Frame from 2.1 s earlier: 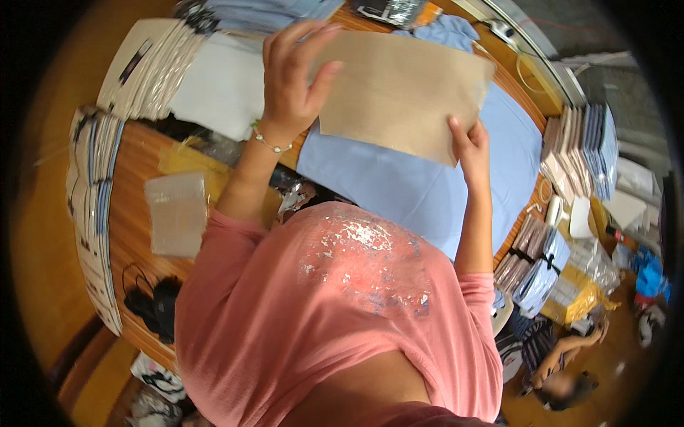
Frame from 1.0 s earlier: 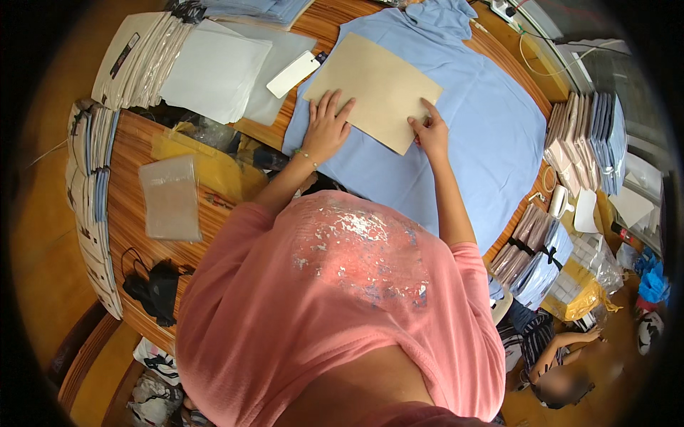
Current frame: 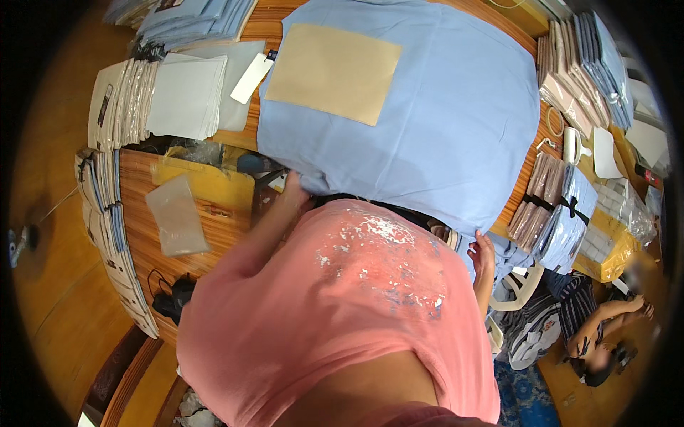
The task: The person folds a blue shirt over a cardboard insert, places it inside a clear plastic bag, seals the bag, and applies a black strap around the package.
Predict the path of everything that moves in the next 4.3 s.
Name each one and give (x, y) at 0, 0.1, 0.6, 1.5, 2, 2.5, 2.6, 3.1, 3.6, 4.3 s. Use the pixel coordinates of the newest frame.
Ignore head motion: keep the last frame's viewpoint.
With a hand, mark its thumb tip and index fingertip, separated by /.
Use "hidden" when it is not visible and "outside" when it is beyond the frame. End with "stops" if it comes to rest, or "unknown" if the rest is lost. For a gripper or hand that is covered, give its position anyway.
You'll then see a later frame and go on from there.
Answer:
light blue shirt: (404, 117) (409, 118) (425, 82) (452, 88) (401, 100) (388, 99) (389, 102) (413, 108) (431, 118) (412, 108)
left hand: (297, 157)/(310, 155) (280, 158)/(290, 156) (377, 84)/(386, 67) (383, 70)/(388, 59) (333, 73)/(322, 61) (320, 87)/(314, 68) (324, 89)/(318, 69) (294, 102)/(309, 105) (308, 120)/(304, 109) (352, 13)/(335, 7)
right hand: (482, 231)/(480, 231) (491, 229)/(489, 225) (539, 147)/(535, 142) (490, 144)/(507, 135) (442, 30)/(448, 25) outside outside (478, 175)/(481, 171) (506, 163)/(510, 156) (525, 95)/(522, 88)

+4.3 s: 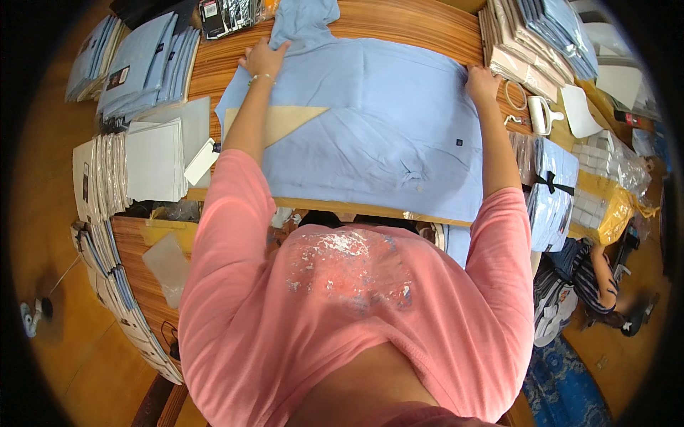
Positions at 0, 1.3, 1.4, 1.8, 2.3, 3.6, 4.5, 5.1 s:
light blue shirt: (363, 123) (311, 149) (296, 168) (293, 176) (341, 165) (373, 166) (372, 170) (343, 161)
left hand: (283, 44)/(266, 42) (225, 176)/(230, 169) (227, 147)/(233, 142) (286, 165)/(287, 165) (244, 126)/(241, 116) unknown
right hand: (478, 75)/(473, 69) (277, 103)/(266, 97) (275, 140)/(264, 129) (346, 222)/(336, 182) (449, 159)/(449, 137) (490, 161)/(499, 162) (476, 183)/(476, 178) (445, 177)/(446, 163)

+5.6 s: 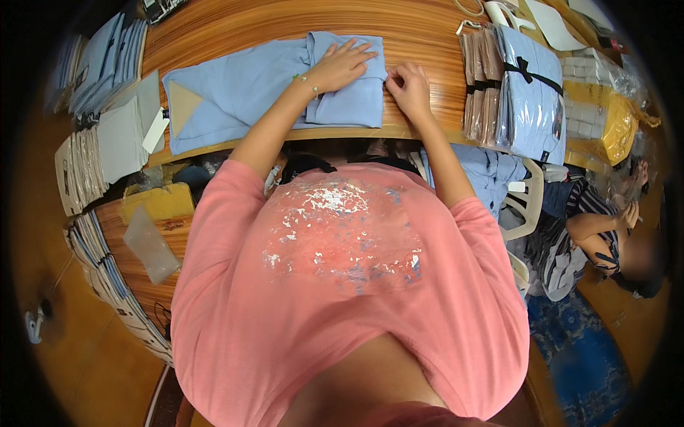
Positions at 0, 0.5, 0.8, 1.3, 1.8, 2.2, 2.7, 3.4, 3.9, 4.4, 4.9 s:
light blue shirt: (278, 88) (276, 91) (262, 92) (232, 98) (228, 102) (238, 98) (233, 98) (256, 60) (276, 72) (280, 72) (253, 67)
left hand: (363, 67)/(374, 55) (389, 130)/(369, 84) (365, 122)/(354, 93) (180, 130)/(188, 121) (185, 129)/(189, 128) (179, 128)/(186, 129) (183, 121)/(177, 132) (236, 124)/(242, 118) (248, 124)/(250, 121) (256, 131)/(259, 123) (304, 93)/(291, 80)
right hand: (388, 82)/(389, 78) (403, 77)/(397, 59) (387, 65)/(363, 59) (213, 57)/(215, 46) (206, 55)/(214, 55) (216, 56)/(218, 51) (210, 62)/(210, 49) (348, 104)/(335, 97) (331, 101)/(336, 99) (339, 119)/(342, 110) (348, 98)/(359, 90)

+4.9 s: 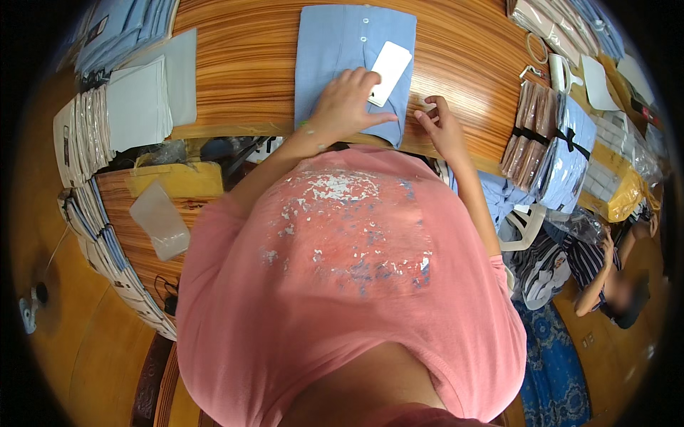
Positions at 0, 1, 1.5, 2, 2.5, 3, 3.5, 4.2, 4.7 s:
clear plastic bag: (159, 219) (159, 219) (159, 219) (154, 214) (126, 172) (203, 8) outside outside outside
left hand: (381, 101)/(369, 82) (181, 86)/(174, 81) (152, 179)/(148, 180) (150, 220)/(152, 218) (144, 207)/(142, 200) (213, 54)/(208, 53) outside/(312, 1) (318, 1)/(312, 3) (318, 21)/(316, 14)
right hand: (415, 114)/(424, 105) (305, 59)/(303, 41) (185, 139)/(180, 136) (164, 217)/(163, 213) (128, 162)/(132, 167) outside/(279, 12) (414, 20)/(409, 15) (409, 14)/(411, 18) (412, 29)/(413, 32)

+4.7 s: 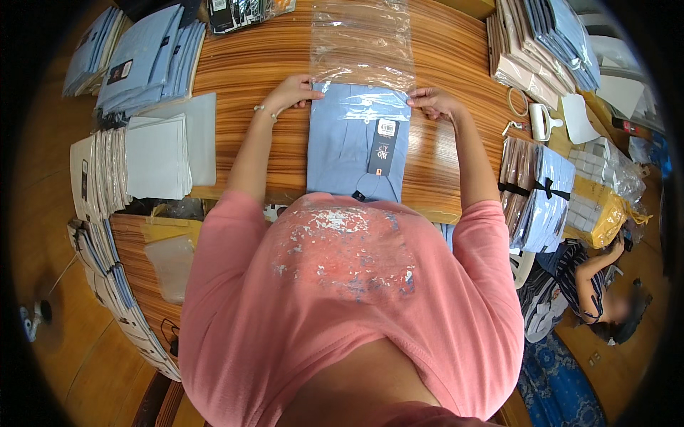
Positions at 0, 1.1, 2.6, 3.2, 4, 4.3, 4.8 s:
light blue shirt: (358, 142) (356, 128) (376, 88) (374, 86) (380, 99) (378, 104) (378, 105)
clear plastic bag: (361, 53) (356, 135) (372, 103) (370, 96) (376, 110) stops
left hand: (323, 97)/(320, 87) (316, 180)/(307, 158) (358, 164)/(361, 152) (372, 169)/(372, 144) (384, 153)/(401, 149) (379, 158)/(396, 151) (380, 158)/(396, 152)
right hand: (405, 101)/(406, 102) (390, 183)/(392, 187) (378, 146)/(371, 135) (380, 137)/(372, 121) (326, 167)/(329, 163) (329, 173)/(326, 167) (323, 202)/(322, 197)

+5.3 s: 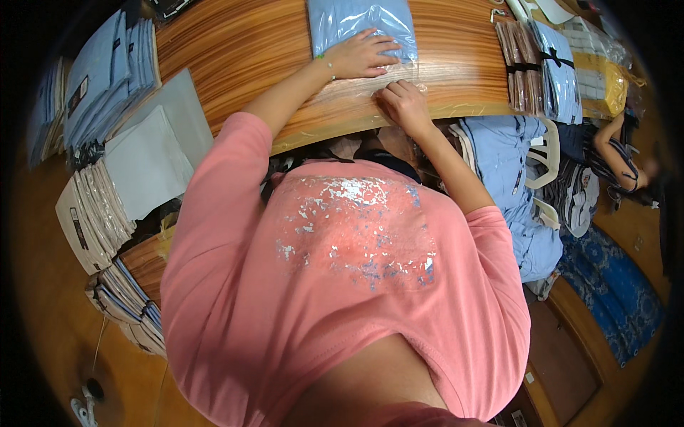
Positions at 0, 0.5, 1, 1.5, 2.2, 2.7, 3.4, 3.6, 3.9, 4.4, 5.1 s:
light blue shirt: (361, 23) (360, 21) (359, 19) (357, 18) (356, 26) (353, 19) (352, 18) (350, 19) (350, 18) (359, 12) (354, 11)
clear plastic bag: (362, 30) (361, 28) (360, 25) (358, 25) (358, 37) (353, 31) (353, 22) (350, 20) (350, 18) (359, 12) (354, 11)
clear adhesive backing strip: (369, 97) (371, 108) (378, 102) (377, 100) (391, 109) (364, 111) hidden hidden hidden hidden hidden
left hand: (384, 71)/(398, 59) (384, 69)/(399, 58) (382, 69)/(398, 57) (379, 70)/(394, 57) (370, 95)/(383, 82) (300, 88)/(307, 79) (309, 64)/(306, 65) (300, 44)/(300, 49) (305, 36)/(301, 37) (309, 4)/(309, 9) (316, 8)/(309, 9)
right hand: (383, 101)/(383, 95) (408, 124)/(399, 104) (423, 107)/(416, 96) (417, 98)/(417, 92) (433, 104)/(427, 92) (415, 79)/(409, 74) (407, 55)/(407, 56) (404, 35)/(398, 38) (401, 28)/(398, 29) stops

